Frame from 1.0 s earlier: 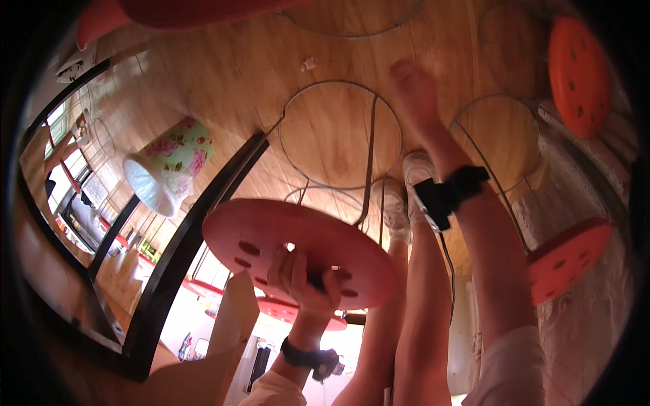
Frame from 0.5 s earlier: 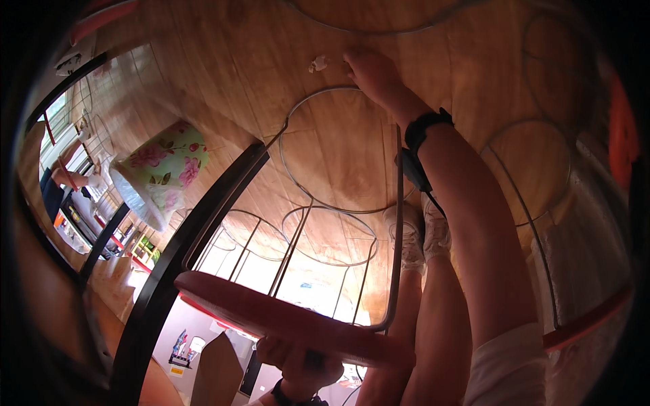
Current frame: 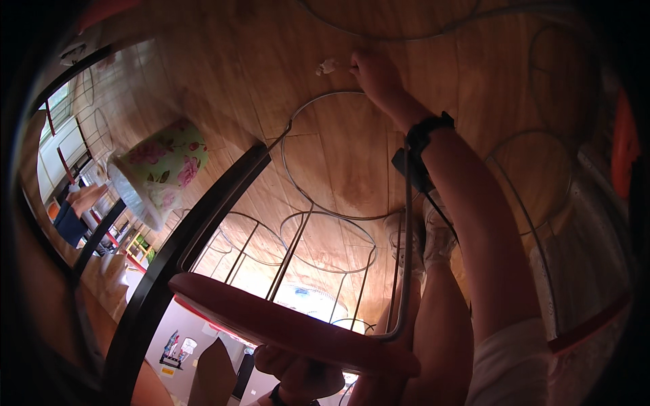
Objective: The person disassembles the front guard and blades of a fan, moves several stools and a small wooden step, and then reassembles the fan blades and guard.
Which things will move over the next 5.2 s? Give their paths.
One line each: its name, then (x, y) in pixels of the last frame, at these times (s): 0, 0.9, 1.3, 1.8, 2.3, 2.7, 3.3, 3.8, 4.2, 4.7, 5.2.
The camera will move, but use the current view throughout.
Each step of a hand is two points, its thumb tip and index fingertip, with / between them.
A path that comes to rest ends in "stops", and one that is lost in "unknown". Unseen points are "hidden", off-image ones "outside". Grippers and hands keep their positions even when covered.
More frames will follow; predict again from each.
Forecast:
left hand: (338, 361)/(308, 351) (343, 333)/(315, 329) (359, 363)/(337, 356) (350, 375)/(341, 367) (399, 393)/(401, 389) (392, 401)/(394, 396) (308, 400)/(309, 398) (270, 390)/(272, 386) (263, 373)/(262, 366) (233, 370)/(234, 366) (236, 364)/(237, 361)
right hand: (349, 68)/(357, 65) (464, 307)/(469, 306) (499, 340)/(502, 337) (424, 357)/(422, 355) (327, 395)/(322, 390) (226, 375)/(226, 369) (155, 329)/(159, 328) (207, 356)/(209, 354) (232, 363)/(233, 361) (288, 355)/(290, 354) (292, 348)/(295, 348)

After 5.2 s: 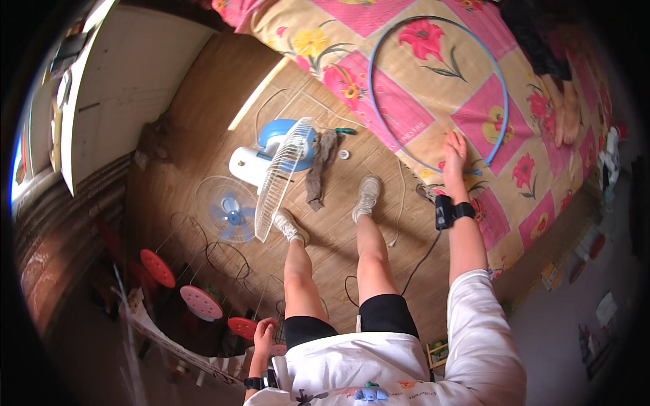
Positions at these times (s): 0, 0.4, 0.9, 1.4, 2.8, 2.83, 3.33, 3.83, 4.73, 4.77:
small wooden step stool: (154, 142) (154, 142) (154, 142) (154, 149) (250, 264) (254, 265) (315, 258) (355, 252) (357, 275) (357, 275)
left hand: (271, 325)/(272, 319) (238, 273)/(242, 272) (176, 162)/(179, 161) (152, 142)/(158, 142) (240, 278)/(248, 278) (245, 278)/(253, 278) (314, 265)/(311, 272) (352, 262)/(341, 257) (310, 282)/(309, 278) (306, 287)/(305, 284)
right hand: (446, 144)/(457, 132) (422, 111)/(430, 87) (423, 83)/(437, 72) (402, 73)/(424, 64) (416, 170)/(418, 160) (417, 185)/(418, 174) (333, 322)/(329, 319) (347, 314)/(346, 310) stops

